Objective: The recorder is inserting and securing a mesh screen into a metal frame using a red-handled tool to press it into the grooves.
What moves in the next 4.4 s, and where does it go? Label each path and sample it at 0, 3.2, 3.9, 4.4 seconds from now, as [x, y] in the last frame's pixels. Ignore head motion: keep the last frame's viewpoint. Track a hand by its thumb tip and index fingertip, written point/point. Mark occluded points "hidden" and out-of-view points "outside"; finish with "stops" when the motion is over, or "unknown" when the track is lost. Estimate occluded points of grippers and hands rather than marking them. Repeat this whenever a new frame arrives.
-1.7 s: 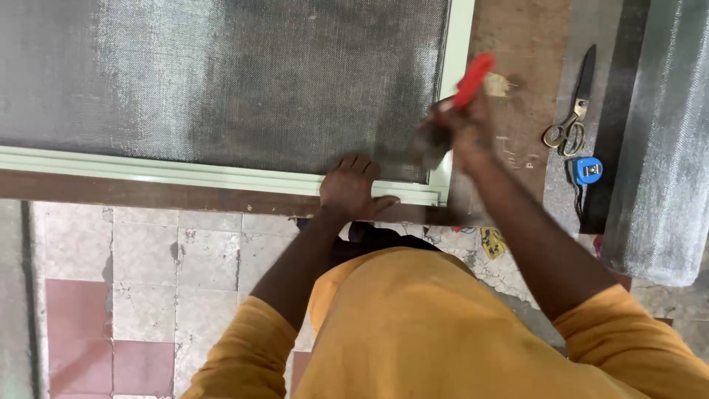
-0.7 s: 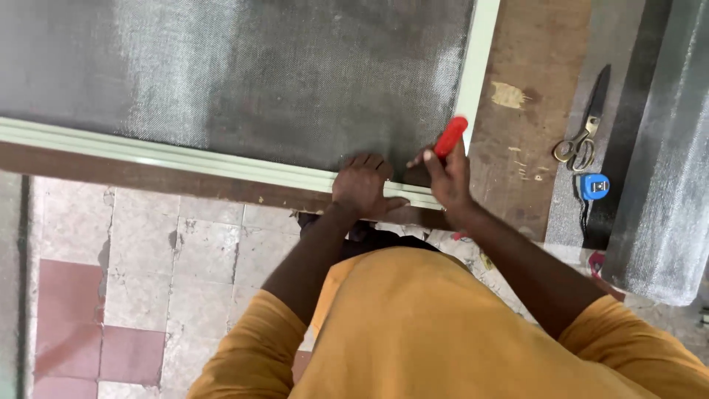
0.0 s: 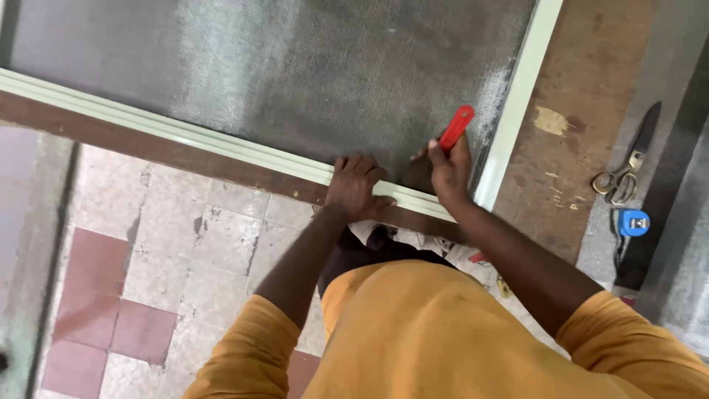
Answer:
red-handled scraper: [440, 147] [439, 81] [496, 192] [471, 222]
pale metal frame with mesh screen: [277, 80] outside outside [323, 82]
left hand: [393, 203]/[382, 175] [256, 189]/[258, 196] [334, 158]/[323, 156] [167, 92]/[142, 78]
right hand: [429, 139]/[434, 134] [422, 93]/[446, 60] [486, 185]/[500, 177] [288, 192]/[292, 179]

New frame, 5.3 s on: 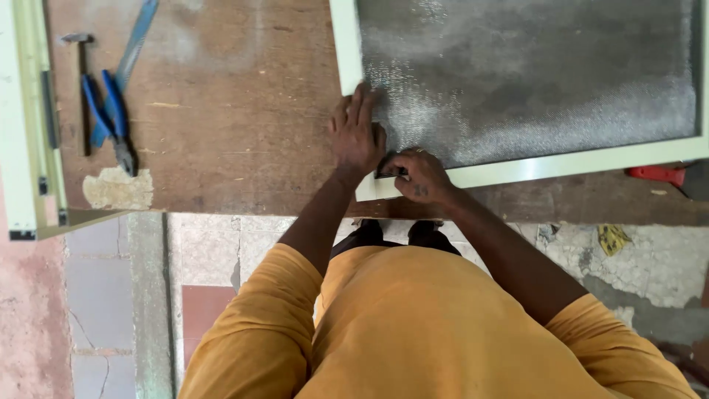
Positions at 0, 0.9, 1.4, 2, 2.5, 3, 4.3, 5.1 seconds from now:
red-handled scraper: [674, 176] [647, 193] [466, 117] [400, 120] [426, 112] [493, 127] [619, 138] outside
pale metal frame with mesh screen: [526, 83] [521, 89] [521, 89] [521, 89] [521, 89] [521, 89] outside [401, 55]
left hand: [374, 125]/[370, 89] [370, 123]/[365, 86] [374, 124]/[376, 86] [364, 116]/[368, 76] [365, 121]/[368, 75] [363, 123]/[372, 83] [478, 246]/[483, 211] [636, 163]/[612, 123]
right hand: [401, 178]/[387, 170] [648, 203]/[659, 183] [461, 112]/[464, 95] [398, 96]/[394, 110] [428, 88]/[422, 105] [505, 104]/[495, 118] [592, 150]/[592, 153] outside

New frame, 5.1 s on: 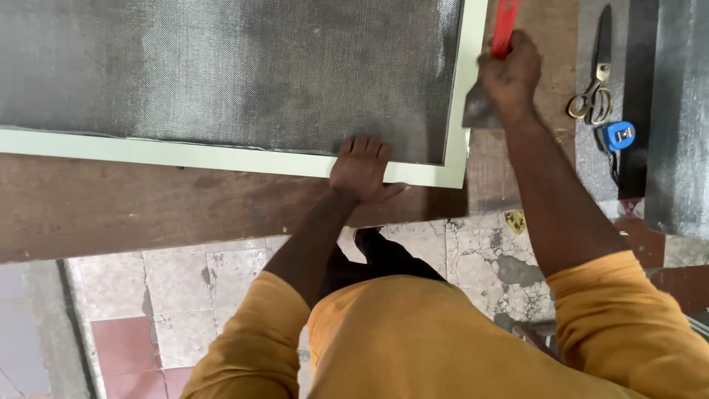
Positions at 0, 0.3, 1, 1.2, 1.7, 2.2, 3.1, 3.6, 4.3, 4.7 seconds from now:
red-handled scraper: [496, 61] [446, 99] [456, 124] [436, 107] [412, 131] [356, 103] [301, 115] [339, 121] [278, 117] [306, 110]
left hand: [403, 188]/[381, 149] [407, 185]/[384, 149] [412, 187]/[389, 148] [384, 186]/[369, 146] [382, 181]/[358, 142] [335, 183]/[309, 148] [293, 195]/[271, 157] [281, 197]/[264, 158] [274, 197]/[250, 159] [277, 196]/[254, 161]
right hand: [478, 61]/[488, 51] [437, 82]/[439, 80] [448, 123]/[449, 123] [432, 99]/[429, 101] [398, 132]/[399, 131] [352, 74]/[350, 90] [294, 84]/[296, 107] [341, 99]/[338, 115] [269, 87]/[274, 111] [300, 93]/[304, 112]

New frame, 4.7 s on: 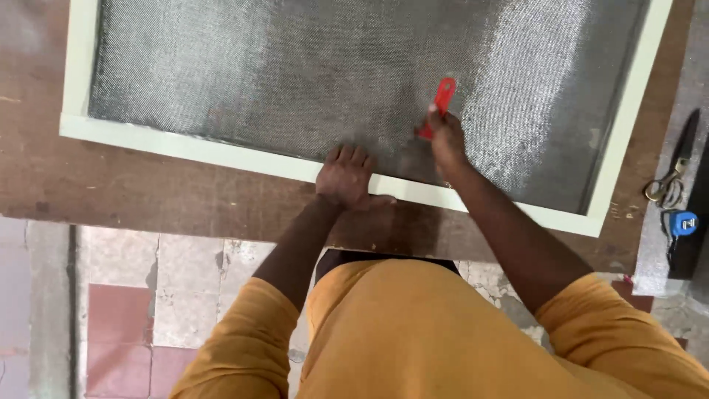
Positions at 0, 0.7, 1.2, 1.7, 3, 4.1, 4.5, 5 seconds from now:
red-handled scraper: [432, 122] [404, 133] [340, 145] [384, 166] [335, 160] [220, 133] [249, 121] [329, 170]
pale metal frame with mesh screen: [357, 94] [357, 94] [357, 94] [357, 94] [357, 94] [357, 94] [357, 94] [362, 69]
left hand: [393, 202]/[371, 162] [343, 215]/[317, 173] [339, 219]/[312, 177] [337, 215]/[312, 172] [301, 222]/[275, 188] [250, 208]/[221, 179] [254, 208]/[225, 174] [304, 187]/[275, 151]
right hand: [434, 105]/[426, 123] [416, 111]/[403, 127] [345, 131]/[341, 151] [378, 160]/[372, 167] [352, 151]/[346, 163] [241, 100]/[245, 122] [269, 99]/[275, 121] [334, 173]/[342, 179]

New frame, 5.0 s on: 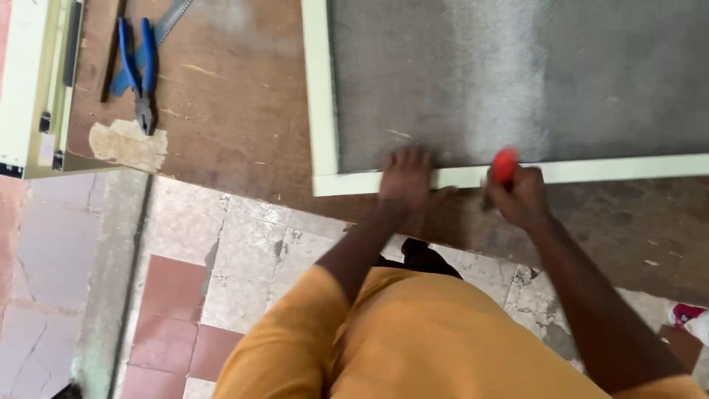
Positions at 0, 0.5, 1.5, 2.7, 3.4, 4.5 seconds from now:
red-handled scraper: [502, 175] [533, 227] [533, 227] [533, 227] [533, 227] [529, 223]
pale metal frame with mesh screen: [510, 86] [505, 85] [498, 87] [501, 101] [503, 102] [516, 86]
left hand: [451, 189]/[425, 151] [344, 117]/[332, 115] [343, 113]/[336, 98] [342, 109]/[337, 71] [349, 104]/[348, 67] [407, 199]/[387, 166]
right hand: [484, 180]/[487, 187] [431, 196]/[434, 185] [369, 178]/[354, 171] [367, 176]/[354, 166] [364, 175]/[355, 161] [520, 227]/[515, 198]

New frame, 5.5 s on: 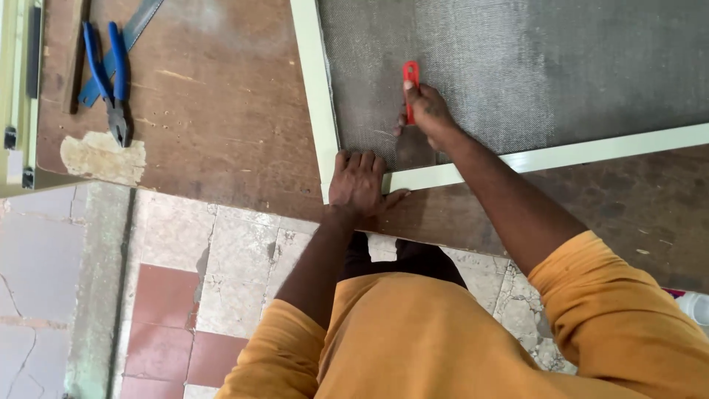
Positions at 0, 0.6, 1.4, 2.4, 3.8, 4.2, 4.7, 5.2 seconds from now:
red-handled scraper: [411, 113] [380, 109] [408, 139] [517, 166] [670, 192] stops
pale metal frame with mesh screen: [504, 78] [504, 78] [504, 78] outside outside stops
left hand: [407, 192]/[374, 167] [379, 193]/[325, 140] [361, 192]/[316, 148] [322, 207]/[313, 203] [561, 211]/[538, 176] [552, 211]/[548, 179] [538, 211]/[520, 175] [564, 207]/[546, 180]
right hand: [404, 80]/[400, 102] [384, 81]/[376, 95] [400, 130]/[401, 133] [495, 170]/[498, 182] [574, 183]/[583, 185] [572, 183]/[578, 183] [573, 188]/[579, 184] [595, 190]/[600, 183]

